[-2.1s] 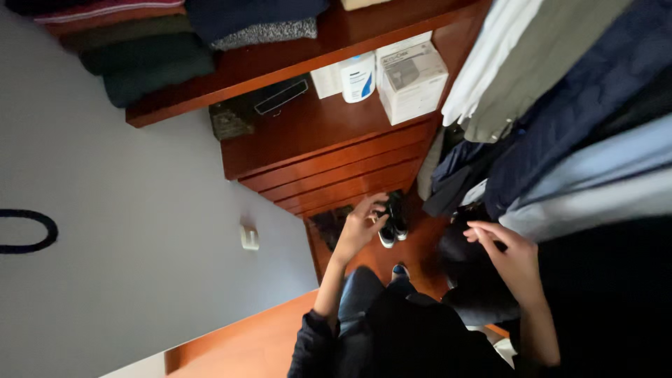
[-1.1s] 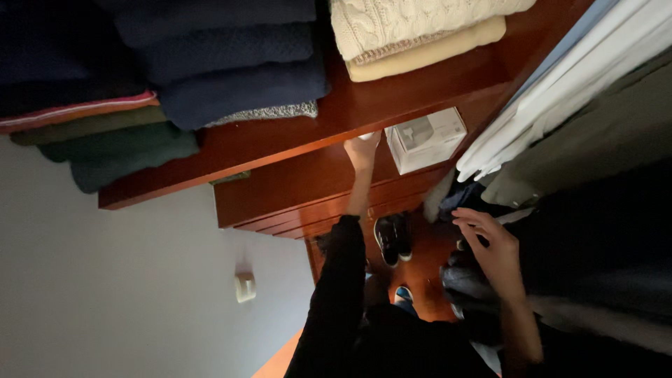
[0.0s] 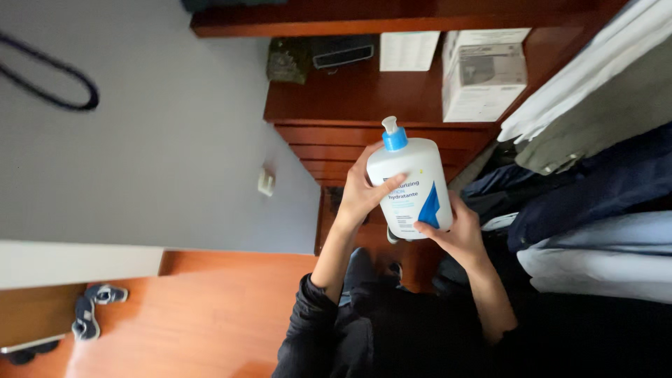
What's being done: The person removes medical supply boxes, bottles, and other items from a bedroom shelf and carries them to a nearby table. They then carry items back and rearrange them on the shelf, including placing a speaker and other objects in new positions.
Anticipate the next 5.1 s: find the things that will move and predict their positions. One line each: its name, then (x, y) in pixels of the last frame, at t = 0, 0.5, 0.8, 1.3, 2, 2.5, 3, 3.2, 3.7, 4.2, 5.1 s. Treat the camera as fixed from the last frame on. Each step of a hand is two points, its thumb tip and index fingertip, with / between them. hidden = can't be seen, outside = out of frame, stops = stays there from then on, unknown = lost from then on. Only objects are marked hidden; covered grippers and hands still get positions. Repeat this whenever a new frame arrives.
white lotion pump bottle with blue label: (411, 187) (332, 233) (203, 316) outside outside outside outside outside outside outside outside
left hand: (405, 177)/(393, 145) (291, 231)/(259, 195) (165, 331)/(157, 315) outside outside outside outside outside outside outside outside
right hand: (416, 222)/(430, 197) (382, 218)/(385, 189) (273, 265)/(270, 238) (150, 342)/(149, 335) (43, 356)/(52, 358) outside outside outside outside outside outside

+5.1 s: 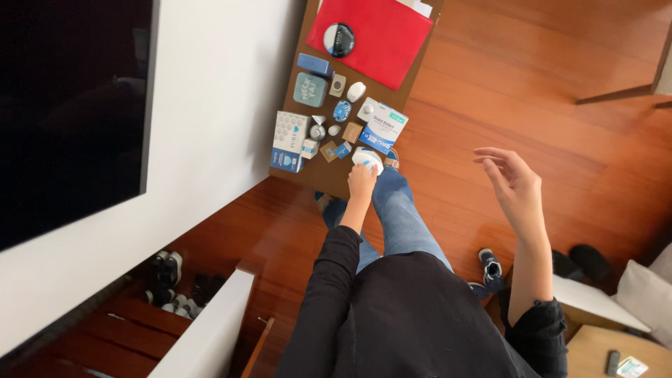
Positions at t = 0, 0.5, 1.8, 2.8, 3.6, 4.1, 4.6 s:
left hand: (383, 155)/(364, 163) (303, 229)/(312, 219) outside outside outside outside outside
right hand: (487, 162)/(482, 154) (452, 203)/(449, 192) outside outside outside outside outside

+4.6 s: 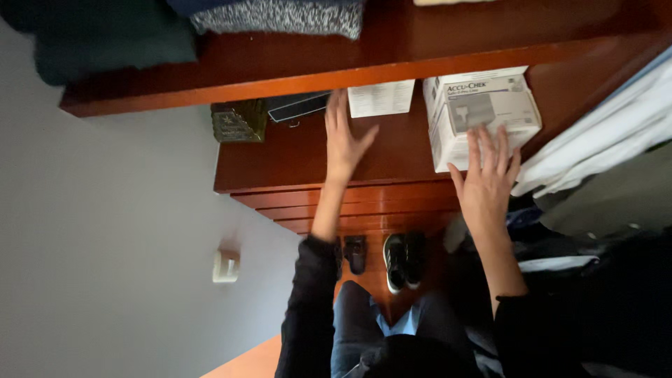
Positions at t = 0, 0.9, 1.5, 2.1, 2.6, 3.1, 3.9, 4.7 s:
white CoaguChek meter box with teal stripe: (380, 99) (370, 128) (375, 159) (357, 258) (319, 307) outside outside outside
left hand: (375, 126)/(343, 90) (379, 151)/(340, 127) (379, 188)/(346, 172) (343, 262)/(333, 225) (277, 375)/(288, 303) outside outside outside
right hand: (448, 165)/(473, 130) (449, 171)/(471, 136) (439, 217)/(456, 176) (393, 297)/(434, 247) (361, 372)/outside outside outside outside

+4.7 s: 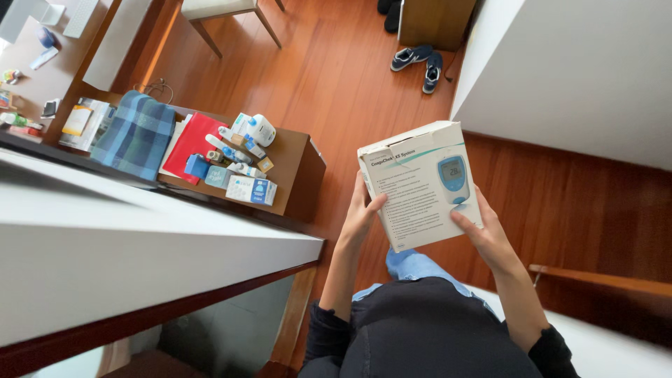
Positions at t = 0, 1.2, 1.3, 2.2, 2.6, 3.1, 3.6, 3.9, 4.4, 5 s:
white CoaguChek meter box with teal stripe: (420, 186) (384, 51) (376, 44) (313, 5) (300, 35) (270, 57) (247, 70) (221, 61) (189, 100) (200, 119)
left hand: (386, 196)/(377, 164) (348, 17)/outside (341, 4)/outside outside (293, 1)/(252, 15) (251, 23)/(213, 27) (214, 48)/(180, 44) (175, 39)/(138, 47) (179, 79)/(169, 95) (196, 86)/(192, 97)
right hand: (452, 214)/(457, 182) (408, 27)/outside (400, 11)/outside outside outside (259, 4)/outside (222, 29)/(194, 22) (192, 28)/(175, 20) (162, 81)/(148, 70) (178, 103)/(159, 95)

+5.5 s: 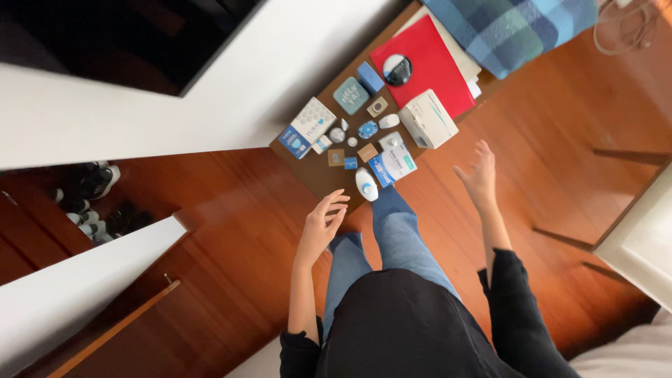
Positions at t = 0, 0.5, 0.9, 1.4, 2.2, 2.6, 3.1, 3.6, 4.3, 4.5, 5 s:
left hand: (343, 210)/(342, 190) (161, 330)/(150, 309) outside outside outside outside outside outside outside outside outside
right hand: (447, 159)/(479, 123) (370, 220)/(368, 198) (81, 368)/(69, 361) (40, 310)/(39, 301) outside outside outside outside outside outside outside

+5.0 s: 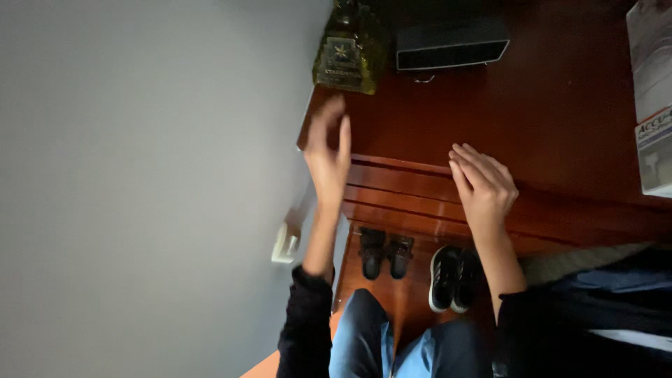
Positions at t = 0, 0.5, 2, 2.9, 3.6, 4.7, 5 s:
stepped glass bottle of yellow liquor: (346, 53) (352, 49) (531, 371) outside hidden outside outside
left hand: (345, 121)/(337, 104) outside unknown
right hand: (452, 159)/(454, 154) (450, 156)/(451, 154) (565, 275)/(473, 239) outside outside outside outside

